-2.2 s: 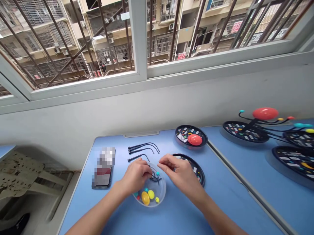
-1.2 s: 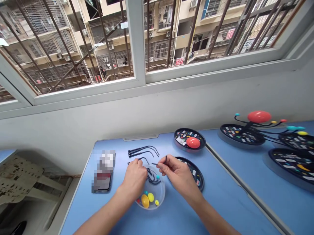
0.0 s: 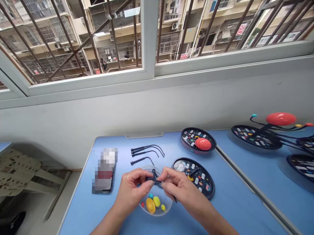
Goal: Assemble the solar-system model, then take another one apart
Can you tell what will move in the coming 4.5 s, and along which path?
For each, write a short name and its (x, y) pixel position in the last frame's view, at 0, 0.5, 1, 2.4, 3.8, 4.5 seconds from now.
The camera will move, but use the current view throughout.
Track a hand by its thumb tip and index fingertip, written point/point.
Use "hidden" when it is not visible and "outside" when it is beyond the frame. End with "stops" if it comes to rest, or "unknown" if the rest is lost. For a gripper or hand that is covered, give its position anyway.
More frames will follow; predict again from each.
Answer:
curved black rod: (167, 189) (163, 187) (161, 178) (143, 159) (145, 162) (145, 162)
short black connector peg: (150, 179) (147, 176) (150, 179) (131, 163) (135, 165) (135, 165)
curved black rod: hidden hidden hidden (157, 176) (163, 188) (160, 181)
short black connector peg: hidden hidden hidden (154, 173) (154, 184) (142, 174)
left hand: (153, 183)/(155, 180) (151, 179)/(149, 178) (153, 182)/(154, 180) (132, 163)/(135, 163) (150, 186)/(154, 187) (142, 178)/(143, 174)
right hand: (160, 184)/(161, 182) (161, 179)/(156, 180) (163, 175)/(163, 179) (159, 198)/(163, 206) (166, 180)/(165, 190) (159, 182)/(159, 190)

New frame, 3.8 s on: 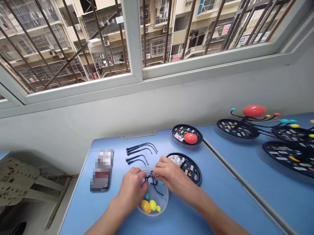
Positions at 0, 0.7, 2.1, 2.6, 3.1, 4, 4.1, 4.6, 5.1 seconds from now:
curved black rod: (155, 181) (150, 173) (147, 168) (148, 164) (138, 155) (138, 158) (138, 158) (141, 154) (140, 152)
short black connector peg: (147, 178) (134, 169) (140, 174) (136, 168) (127, 158) (128, 161) (128, 161) (131, 158) (131, 156)
left hand: (144, 180)/(148, 181) (135, 173)/(136, 170) (142, 180)/(143, 177) (136, 172)/(138, 169) (128, 159)/(132, 156) (129, 167)/(132, 164) (129, 166)/(132, 163) (132, 160)/(134, 158) (130, 160)/(132, 156)
right hand: (157, 173)/(156, 182) (150, 175)/(150, 182) (148, 166)/(154, 172) (147, 167)/(149, 161) (154, 164)/(155, 167) (155, 204)/(157, 207) (156, 211)/(157, 210) (151, 205)/(154, 206) (148, 188)/(149, 198)

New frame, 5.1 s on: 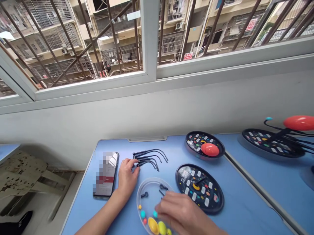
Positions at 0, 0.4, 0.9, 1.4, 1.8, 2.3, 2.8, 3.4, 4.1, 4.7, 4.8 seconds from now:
short curved black rod: (165, 195) (165, 195) (165, 195) (165, 195) (165, 195) (165, 187) (165, 178) (171, 175) (163, 184) (163, 187) (163, 189)
short black connector peg: (163, 187) (163, 187) (163, 187) (163, 187) (163, 187) hidden hidden hidden (153, 184) (154, 187) (154, 189)
left hand: (136, 167)/(139, 162) (137, 166)/(141, 162) (138, 166)/(141, 167) (136, 166)/(140, 165) (157, 186)/(163, 193) (158, 196)/(164, 203) (163, 182)/(169, 188) (156, 191)/(162, 195) (153, 189)/(155, 186) (152, 190)/(155, 189) (152, 191)/(155, 190)
right hand: (160, 208)/(160, 221) (177, 178)/(172, 181) (177, 177)/(173, 181) (178, 176)/(174, 180) (181, 173)/(177, 176) (182, 173)/(177, 177) (167, 183)/(169, 186) (172, 174)/(172, 173) (163, 185)/(162, 189) (164, 187)/(162, 195) (164, 189)/(161, 197)

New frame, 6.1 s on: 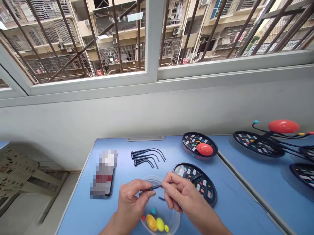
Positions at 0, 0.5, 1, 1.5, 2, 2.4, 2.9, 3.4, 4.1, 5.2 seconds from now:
short curved black rod: (163, 185) (146, 164) (142, 166) stops
short black connector peg: (154, 187) (138, 168) stops
shortest curved black rod: (162, 199) (162, 199) (162, 199) (158, 196) (159, 185) (158, 180) (159, 184) (165, 178) (162, 182) (160, 190)
short black connector peg: hidden (143, 193) (143, 193) (145, 190) (146, 187) (147, 182) (151, 186) (151, 185) (151, 186) (152, 189)
left hand: (152, 189)/(153, 190) (138, 171)/(140, 170) (134, 168)/(135, 163) (140, 192)/(144, 199) (147, 183)/(145, 181) (148, 183)/(148, 177) (154, 189)/(151, 183) (154, 189)/(151, 183) (154, 189)/(151, 185) (153, 193)/(152, 188)
right hand: (160, 180)/(166, 192) (169, 169)/(164, 169) (165, 188)/(168, 199) (164, 193)/(164, 204) (159, 187)/(162, 186) (164, 185)/(158, 177) (160, 182)/(161, 184) (165, 179)/(164, 173) (162, 181)/(164, 185) (161, 189)/(163, 198)

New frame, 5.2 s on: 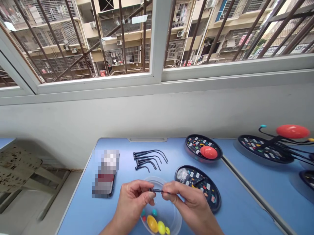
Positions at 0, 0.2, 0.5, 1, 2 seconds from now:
shortest curved black rod: (163, 191) (163, 193) (162, 190) (143, 174) (145, 172)
short black connector peg: (155, 190) (155, 192) (155, 190) (135, 173) (138, 173)
left hand: (156, 195)/(155, 189) (155, 196)/(155, 191) (156, 194)/(155, 189) (136, 174)/(139, 174) (139, 213)/(141, 205)
right hand: (164, 190)/(166, 200) (163, 192)/(167, 204) (162, 189)/(161, 191) (166, 231)/outside outside

